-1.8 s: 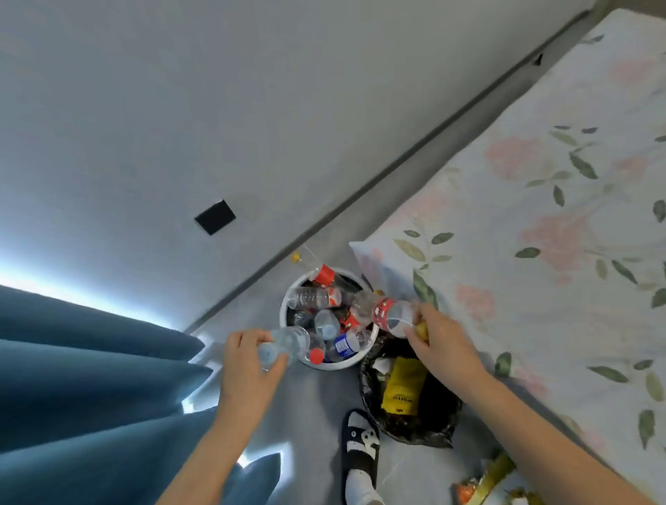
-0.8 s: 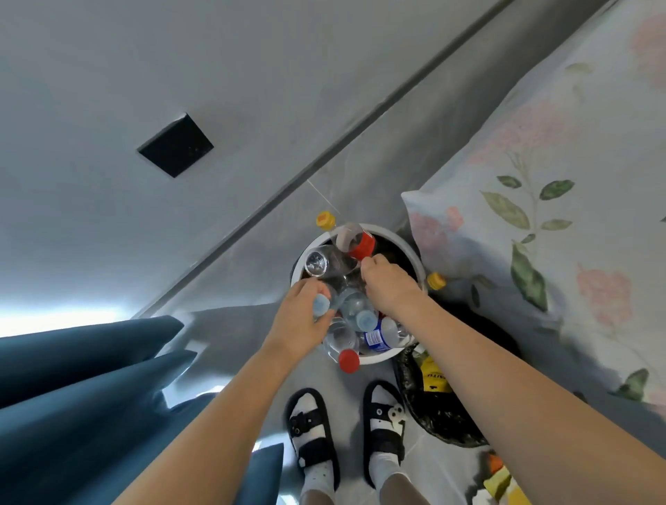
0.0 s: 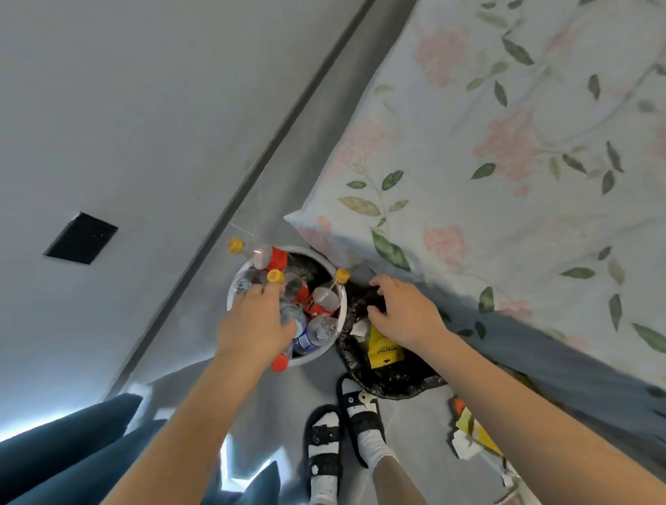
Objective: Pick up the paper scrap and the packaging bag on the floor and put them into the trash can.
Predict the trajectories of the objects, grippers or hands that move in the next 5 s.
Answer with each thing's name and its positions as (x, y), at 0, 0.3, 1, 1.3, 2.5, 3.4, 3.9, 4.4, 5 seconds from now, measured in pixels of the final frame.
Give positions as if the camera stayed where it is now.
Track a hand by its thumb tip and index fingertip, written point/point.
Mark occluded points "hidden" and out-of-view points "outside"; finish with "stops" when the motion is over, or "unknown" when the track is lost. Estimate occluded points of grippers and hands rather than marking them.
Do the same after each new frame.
pale yellow pouch with white barcode wrapper: (546, 456) (546, 456) (546, 456) (546, 456) (535, 451) (554, 402) (381, 360) (363, 342) (384, 320)
crumpled clear plastic wrapper with white paper: hidden hidden outside outside (564, 502) (616, 450) (490, 376) (390, 360) (416, 372)
left hand: (292, 316)/(280, 288) (439, 307)/(440, 286) outside (592, 496)/(592, 478) (547, 472)/(551, 457) (589, 422)/(572, 399) (409, 350)/(393, 351) (377, 349)/(360, 329) (514, 386)/(518, 370)
right hand: (370, 300)/(370, 277) (575, 335)/(581, 312) outside outside (558, 498)/(582, 501) (612, 430)/(627, 415) (491, 346)/(504, 328) (385, 351)/(386, 320) (526, 392)/(534, 373)

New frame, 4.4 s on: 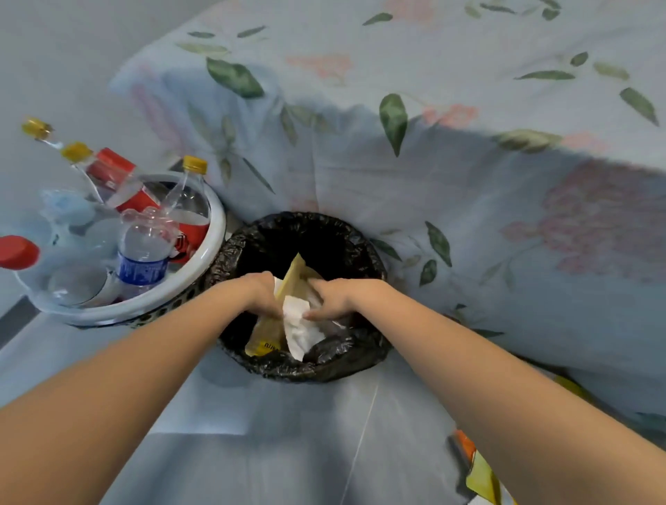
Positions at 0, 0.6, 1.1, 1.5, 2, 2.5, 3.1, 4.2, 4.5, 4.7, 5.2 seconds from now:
pale yellow pouch with white barcode wrapper: (275, 318) (306, 280) (306, 280) (306, 280) (306, 280) (306, 280) (306, 280) (306, 280) hidden hidden hidden
crumpled clear plastic wrapper with white paper: (307, 328) (314, 294) hidden hidden hidden hidden hidden hidden hidden hidden hidden
clear bag with tan header: outside outside outside outside outside outside outside (321, 327) (342, 301) stops
clear sleeve with white flap and white card: outside outside outside outside outside outside (620, 480) (281, 310) (291, 304) stops
large yellow snack bag: (487, 474) (487, 474) (487, 474) (487, 474) (487, 474) (487, 474) (487, 474) (487, 474) (487, 474) (487, 474) (516, 442)
left hand: (287, 314)/(265, 291) (528, 325)/(528, 300) outside outside outside outside (652, 488)/outside (291, 314)/(295, 303) (357, 263)/(348, 246) (536, 272)/(531, 250) (522, 439)/(481, 404)
right hand: (301, 318)/(312, 282) (568, 363)/(573, 329) outside outside outside outside outside (336, 302)/(337, 277) (416, 273)/(417, 255) (567, 369)/(565, 337) (548, 447)/(567, 445)

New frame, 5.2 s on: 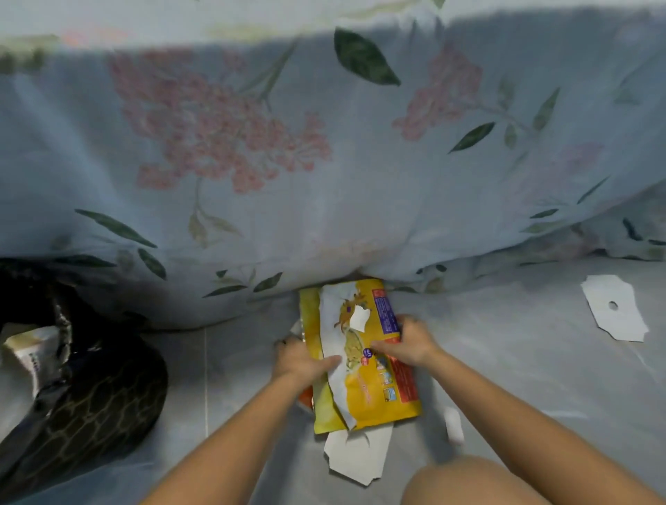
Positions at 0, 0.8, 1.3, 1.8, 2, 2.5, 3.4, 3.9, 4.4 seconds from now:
large yellow snack bag: (357, 354) (339, 350) (242, 306) (229, 381) (187, 390) outside outside stops
crumpled white paper scrap: hidden hidden hidden hidden hidden hidden (173, 410) (309, 346) (303, 353)
white card with two round cutouts: (359, 451) (359, 451) (359, 451) (359, 451) (359, 451) (359, 451) (359, 451) (364, 446) (355, 435)
left hand: (343, 356)/(309, 346) (304, 348)/(298, 341) (183, 311)/(170, 231) (153, 308)/(171, 317) outside/(120, 257) outside outside (301, 370)/(320, 328) (282, 414)/(295, 385)
right hand: (367, 347)/(384, 332) (368, 330)/(361, 321) (314, 284)/(301, 247) (269, 294)/(257, 240) (259, 326)/(244, 248) outside outside (338, 425)/(370, 361) (328, 431)/(356, 376)

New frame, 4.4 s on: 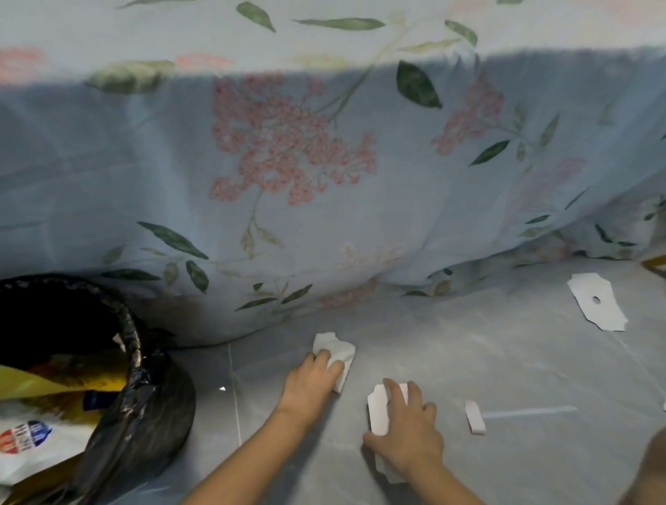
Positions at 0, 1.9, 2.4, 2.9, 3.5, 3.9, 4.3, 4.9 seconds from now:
white card with one hole: (597, 301) (597, 301) (597, 301) (597, 301) (593, 293) (574, 328) (495, 282) outside
pink paper strip: hidden hidden outside (658, 351) (583, 300) (589, 317) (520, 254) outside
small white paper scrap: (475, 418) (475, 418) (475, 418) (490, 390) (507, 385) (494, 388) (441, 284) outside
right hand: (364, 431)/(384, 376) outside outside (658, 350)/(661, 350) (570, 294)/(623, 294) (569, 321)/(596, 321) (492, 281)/(491, 270) outside

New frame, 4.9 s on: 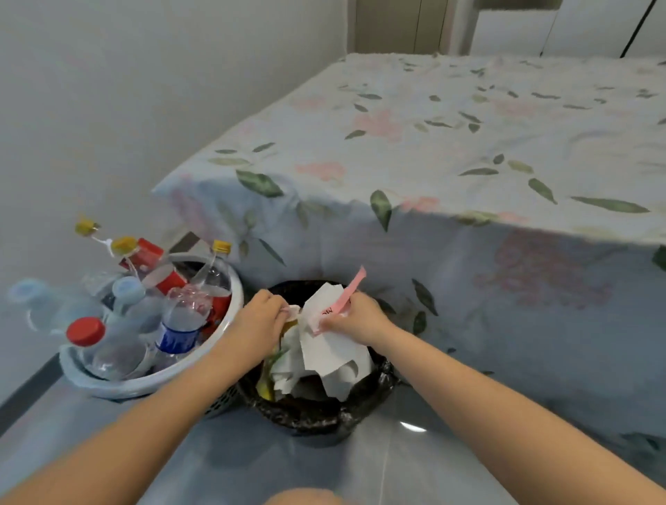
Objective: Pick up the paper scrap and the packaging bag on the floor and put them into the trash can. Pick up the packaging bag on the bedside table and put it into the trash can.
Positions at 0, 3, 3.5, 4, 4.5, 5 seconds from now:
white card with one hole: (331, 331) hidden hidden (314, 366) (314, 366) hidden
pink paper strip: (342, 299) hidden hidden (308, 368) (308, 368) hidden
small purple wrapper: hidden outside outside (459, 313) (332, 371) hidden
thin clear plastic strip: hidden hidden outside (343, 297) hidden hidden
left hand: (284, 308)/(284, 311) outside outside (374, 285)/(369, 291) (304, 343)/(286, 330) (636, 255)/(615, 241)
right hand: (320, 321)/(329, 316) outside outside (463, 293)/(450, 292) (324, 339)/(328, 317) (645, 266)/(633, 255)

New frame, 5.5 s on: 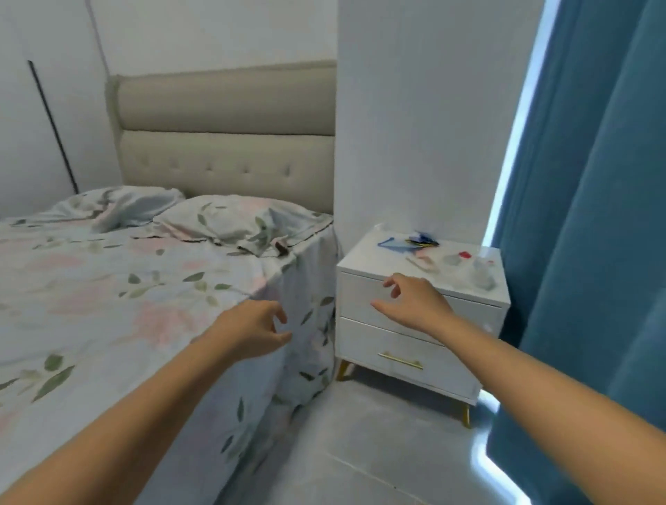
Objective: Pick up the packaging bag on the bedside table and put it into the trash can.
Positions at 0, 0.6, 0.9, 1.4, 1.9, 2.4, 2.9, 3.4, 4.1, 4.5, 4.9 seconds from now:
pink and white packaging bag: (423, 260) (423, 260) (423, 260) (426, 270) (425, 264) (429, 267) (413, 253) (412, 236) (162, 332) hidden hidden
translucent white plastic packaging: (470, 273) (470, 273) (438, 263) (442, 266) (448, 257) (458, 258) (471, 249) (461, 205) (246, 283) outside hidden
left hand: (294, 331)/(288, 320) (417, 273)/(409, 247) (421, 276)/(430, 241) (414, 271)/(422, 261) (414, 267)/(414, 257) (412, 274)/(426, 257) (405, 248)/(405, 249) (390, 246)/(399, 230) (126, 383)/(131, 340) unknown
right hand: (369, 301)/(381, 284) (438, 269)/(459, 246) (432, 272)/(450, 246) (446, 266)/(449, 242) (462, 255)/(451, 239) (474, 253)/(464, 237) (488, 243)/(479, 230) (483, 202)/(473, 189) (265, 278)/(243, 255) outside unknown

